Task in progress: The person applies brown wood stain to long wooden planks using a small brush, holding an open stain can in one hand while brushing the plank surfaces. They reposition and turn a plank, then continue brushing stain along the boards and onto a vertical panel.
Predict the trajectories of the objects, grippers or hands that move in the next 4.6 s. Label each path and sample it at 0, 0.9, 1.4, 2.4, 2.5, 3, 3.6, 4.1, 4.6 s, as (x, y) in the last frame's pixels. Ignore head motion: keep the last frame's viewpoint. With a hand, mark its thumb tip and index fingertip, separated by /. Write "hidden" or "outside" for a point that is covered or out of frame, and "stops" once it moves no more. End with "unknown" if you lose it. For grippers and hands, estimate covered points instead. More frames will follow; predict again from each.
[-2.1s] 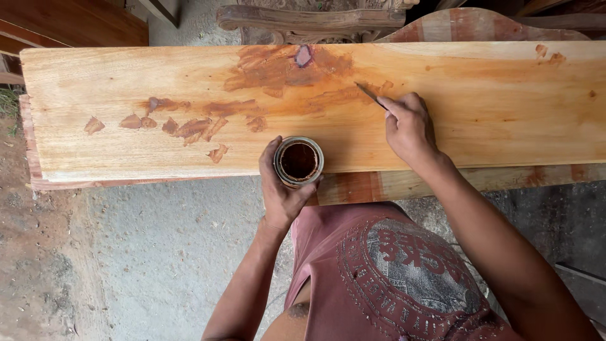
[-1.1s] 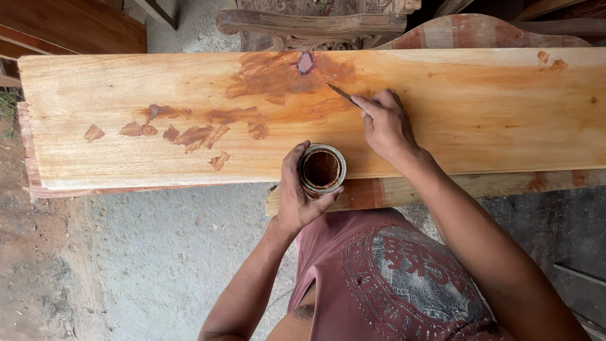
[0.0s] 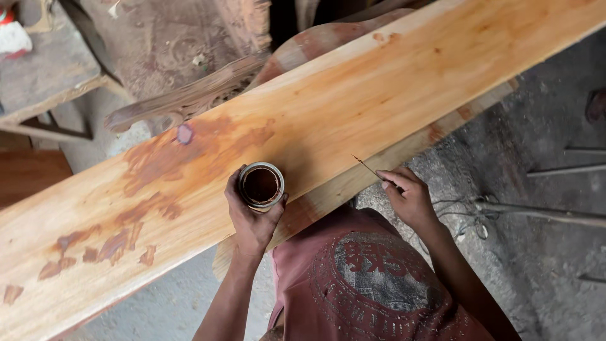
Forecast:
open yellow stain can: (261, 186) (377, 202) (441, 183) (454, 82) (447, 83) (440, 88) (447, 85) (455, 81) (458, 84)
small dark putty-knife applicator: (369, 169) (484, 217) (504, 202) (490, 78) (477, 74) (467, 76) (463, 87) (452, 101) (527, 57)
left hand: (284, 196)/(239, 170) (395, 216)/(369, 184) (453, 204)/(428, 159) (461, 89)/(447, 61) (452, 80)/(440, 60) (443, 82)/(431, 70) (450, 80)/(440, 66) (459, 76)/(446, 62) (461, 80)/(452, 63)
right hand: (386, 184)/(381, 171) (491, 232)/(489, 223) (508, 218)/(505, 209) (505, 85)/(499, 78) (493, 81)/(486, 74) (486, 84)/(474, 77) (483, 94)/(473, 84) (474, 98)/(459, 91) (525, 76)/(530, 58)

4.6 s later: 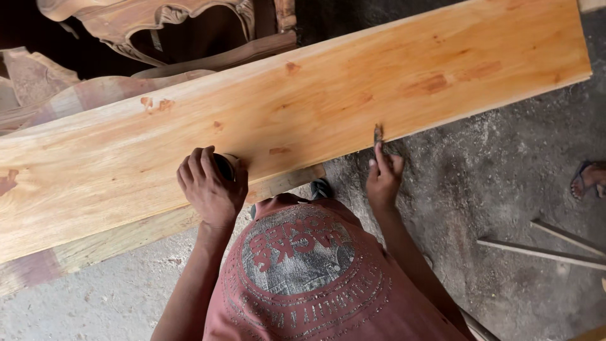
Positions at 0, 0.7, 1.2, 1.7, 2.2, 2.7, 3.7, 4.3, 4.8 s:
open yellow stain can: (225, 168) (229, 165) (228, 166) (227, 166) (223, 167) (222, 166) (225, 152) (223, 152) (220, 158)
small dark putty-knife applicator: (378, 137) (389, 150) (379, 155) (363, 153) (442, 95) (457, 84) (338, 120) (338, 113) (346, 112)
left hand: (238, 161)/(211, 146) (241, 160)/(214, 146) (239, 162)/(214, 145) (235, 158)/(214, 145) (231, 157)/(210, 147) (234, 158)/(211, 146) (236, 152)/(208, 136) (241, 157)/(206, 131) (243, 174)/(186, 158)
right hand: (375, 157)/(380, 139) (392, 164)/(395, 162) (393, 173)/(387, 159) (369, 162)/(367, 152) (443, 111)/(444, 97) (463, 100)/(463, 84) (349, 125)/(346, 121) (345, 117)/(346, 114) (351, 118)/(353, 115)

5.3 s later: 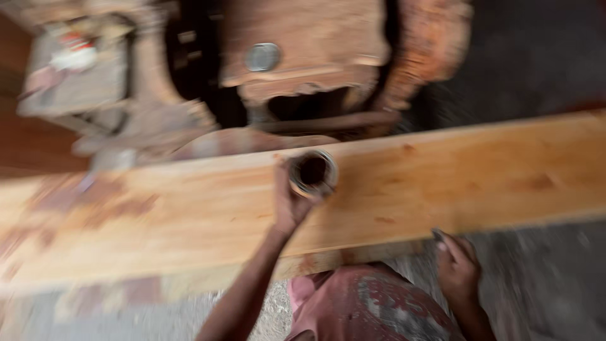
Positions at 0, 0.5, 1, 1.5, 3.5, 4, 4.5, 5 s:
open yellow stain can: (312, 173) (301, 31) (305, 42) stops
small dark putty-knife applicator: (437, 236) (458, 288) (382, 159) (286, 25) hidden hidden hidden hidden
long pale wooden plank with dark knot: (336, 201) (336, 201) (336, 201) (336, 201) (247, 320) (266, 302) (244, 258) (224, 248)
left hand: (329, 193)/(299, 156) (316, 56)/(290, 18) (278, 209)/(271, 197) (264, 237)/(254, 226) (234, 329)/(238, 316) (240, 334)/(235, 328) (221, 298)/(212, 291) (220, 285)/(217, 278)
right hand: (443, 247)/(443, 235) (444, 313)/(453, 301) (413, 187)/(408, 171) (313, 27)/(310, 9) unknown

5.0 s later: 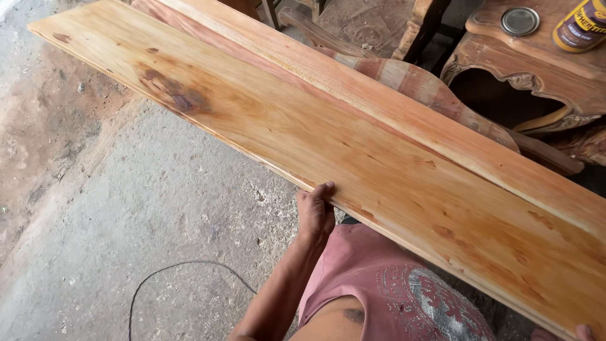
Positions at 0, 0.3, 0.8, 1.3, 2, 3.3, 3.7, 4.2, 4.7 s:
long pale wooden plank with dark knot: (346, 159) (347, 159) (323, 208) (158, 303) outside outside outside outside outside
left hand: (328, 181)/(326, 175) (322, 176)/(324, 171) (291, 230)/(288, 213) (178, 314)/(181, 295) outside outside outside outside outside
right hand: (586, 312)/(560, 280) (565, 309)/(549, 289) (516, 328)/(514, 313) (417, 302)/(438, 271) outside outside outside outside outside

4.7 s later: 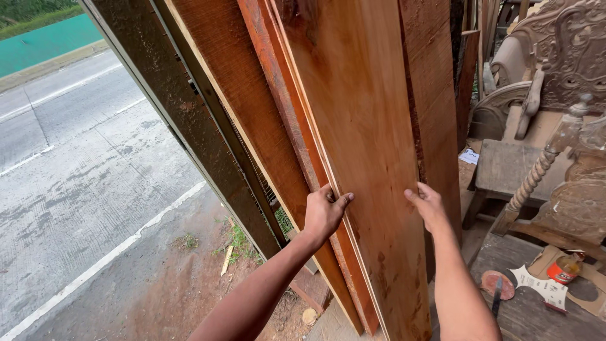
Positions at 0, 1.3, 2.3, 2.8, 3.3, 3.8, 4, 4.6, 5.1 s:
long pale wooden plank with dark knot: (365, 142) (373, 226) stops
left hand: (352, 195)/(343, 192) (333, 306)/(322, 314) unknown
right hand: (400, 184)/(402, 174) (351, 295)/(355, 276) unknown

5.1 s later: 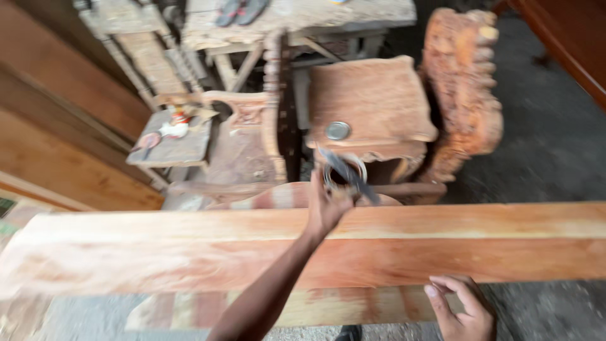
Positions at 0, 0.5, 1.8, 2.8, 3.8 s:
open yellow stain can: (344, 176) outside outside outside outside
small dark putty-knife applicator: (347, 174) outside hidden outside outside
left hand: (357, 196)/(330, 162) outside outside outside outside
right hand: (429, 290)/(434, 282) outside outside outside outside

